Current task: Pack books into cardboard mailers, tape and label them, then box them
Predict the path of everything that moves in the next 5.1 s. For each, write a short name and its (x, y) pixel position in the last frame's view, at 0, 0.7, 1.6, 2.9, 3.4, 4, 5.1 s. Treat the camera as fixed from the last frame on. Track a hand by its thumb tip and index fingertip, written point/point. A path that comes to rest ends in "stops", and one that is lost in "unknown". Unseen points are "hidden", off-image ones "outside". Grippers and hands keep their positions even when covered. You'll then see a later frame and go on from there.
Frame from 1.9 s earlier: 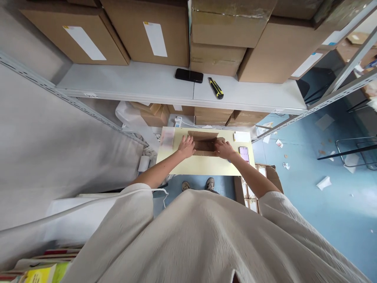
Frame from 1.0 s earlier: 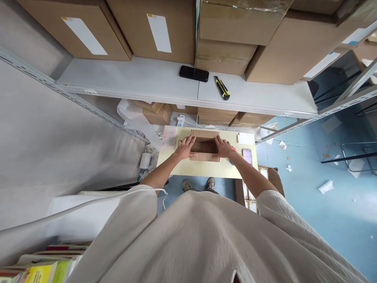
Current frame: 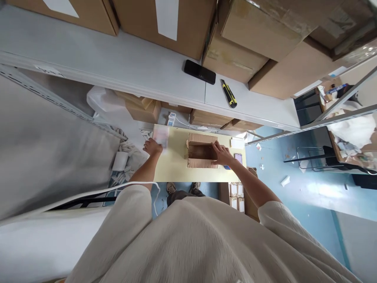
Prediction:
pale pink wrapped book: (160, 136) (167, 143) (207, 152) (204, 151) hidden hidden hidden
blue and orange tape dispenser: (227, 164) (227, 164) (227, 164) (227, 164) (227, 164) (227, 164) (234, 153)
left hand: (161, 144)/(153, 140) (164, 147)/(161, 143) (203, 150)/(203, 146) (194, 157)/(193, 148) (192, 154)/(190, 140) (191, 158)/(195, 148) (191, 157)/(195, 148)
right hand: (211, 164)/(211, 142) (211, 164)/(211, 142) (213, 163)/(221, 144) (216, 156)/(215, 151) (216, 154)/(217, 138) (221, 155)/(219, 150) (238, 156)/(235, 156)

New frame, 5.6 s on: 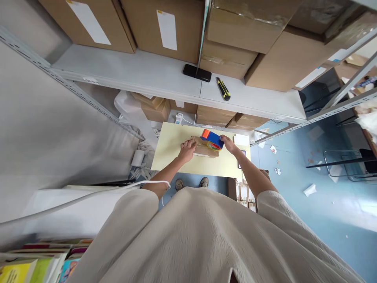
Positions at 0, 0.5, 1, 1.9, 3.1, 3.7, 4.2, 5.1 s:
left hand: (192, 150)/(197, 143) (192, 150)/(197, 143) (194, 145)/(197, 140) (207, 141)/(204, 133) (184, 143)/(178, 137) (190, 145)/(187, 141) (188, 144)/(188, 140) (199, 151)/(197, 134)
right hand: (219, 137)/(220, 141) (216, 150)/(219, 142) stops

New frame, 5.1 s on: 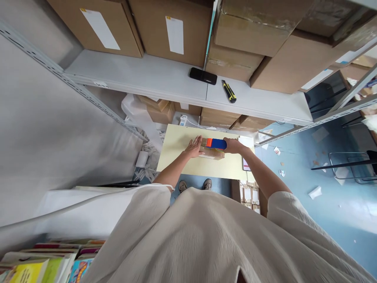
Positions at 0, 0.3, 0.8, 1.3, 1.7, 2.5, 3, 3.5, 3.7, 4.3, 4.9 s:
blue and orange tape dispenser: (217, 144) (225, 145) (244, 151) (238, 153) (231, 152) (236, 154) stops
left hand: (204, 153)/(203, 136) (203, 153)/(202, 136) (202, 152)/(201, 137) (202, 153)/(202, 138) (202, 153)/(201, 138) (204, 153)/(202, 138) (204, 153)/(202, 139) (199, 154)/(196, 141) (199, 151)/(195, 140) (206, 162)/(211, 151) (203, 157)/(206, 149)
right hand: (223, 153)/(222, 144) (234, 154)/(231, 146) (253, 159)/(250, 153) (246, 160)/(243, 154) (238, 160)/(235, 152) (233, 157)/(237, 158) (235, 160)/(235, 158) (221, 159)/(222, 149) (222, 156)/(222, 148) (220, 152)/(222, 141) (236, 161)/(236, 156)

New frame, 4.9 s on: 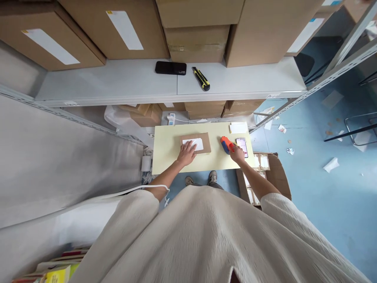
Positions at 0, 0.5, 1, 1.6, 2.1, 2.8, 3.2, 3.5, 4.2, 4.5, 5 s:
blue and orange tape dispenser: (227, 145) (229, 144) (225, 136) (201, 137) (207, 140) (211, 140) (209, 139) (209, 139) (207, 140) (209, 141) (212, 141)
left hand: (194, 154)/(196, 145) (192, 152)/(195, 144) (193, 152)/(195, 143) (185, 140)/(187, 137) (190, 137)/(192, 135) (203, 137)/(206, 131) (202, 136)/(205, 133) (204, 136)/(204, 131) (197, 137)/(193, 130) (200, 137)/(194, 131) (202, 138)/(198, 133)
right hand: (230, 150)/(230, 145) (225, 149)/(225, 148) (228, 138)/(227, 140) (207, 134)/(209, 139) (210, 147)/(213, 140) (213, 148)/(215, 142) (213, 148)/(214, 142) (213, 148)/(214, 142) (213, 148)/(213, 142) (215, 148)/(215, 142) (218, 148)/(218, 141)

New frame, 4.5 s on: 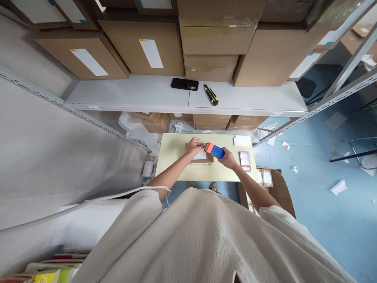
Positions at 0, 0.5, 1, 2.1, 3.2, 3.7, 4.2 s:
blue and orange tape dispenser: (214, 151) (217, 151) (214, 152) (224, 171) (218, 174) (222, 168) (231, 171)
left hand: (206, 147)/(200, 141) (207, 148)/(204, 143) (204, 147)/(199, 140) (215, 151)/(219, 143) (208, 163)/(209, 159) (210, 158)/(208, 155) (208, 148)/(204, 146)
right hand: (219, 159)/(220, 152) (222, 159)/(223, 152) (219, 160)/(221, 155) (222, 178)/(226, 177) (217, 181)/(219, 179) (223, 173)/(223, 171) (233, 176)/(232, 175)

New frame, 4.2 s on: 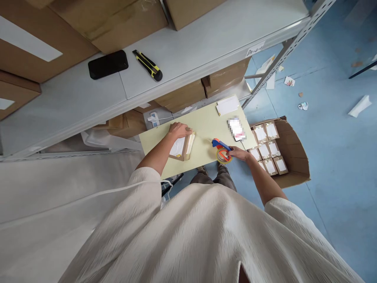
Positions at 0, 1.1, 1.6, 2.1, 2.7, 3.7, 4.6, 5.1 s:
small brown cardboard mailer box: (181, 143) (183, 140) (185, 136) (185, 136) (185, 134) (189, 135) (188, 131) (190, 131)
blue and orange tape dispenser: (222, 150) hidden (219, 151) (219, 146) (216, 145) hidden (222, 161) (220, 156)
left hand: (190, 133)/(187, 132) (194, 144)/(193, 128) (195, 136)/(189, 121) (199, 147)/(202, 131) (203, 135)/(195, 120) (194, 147)/(199, 133) (199, 133)/(193, 120) (199, 129)/(190, 117)

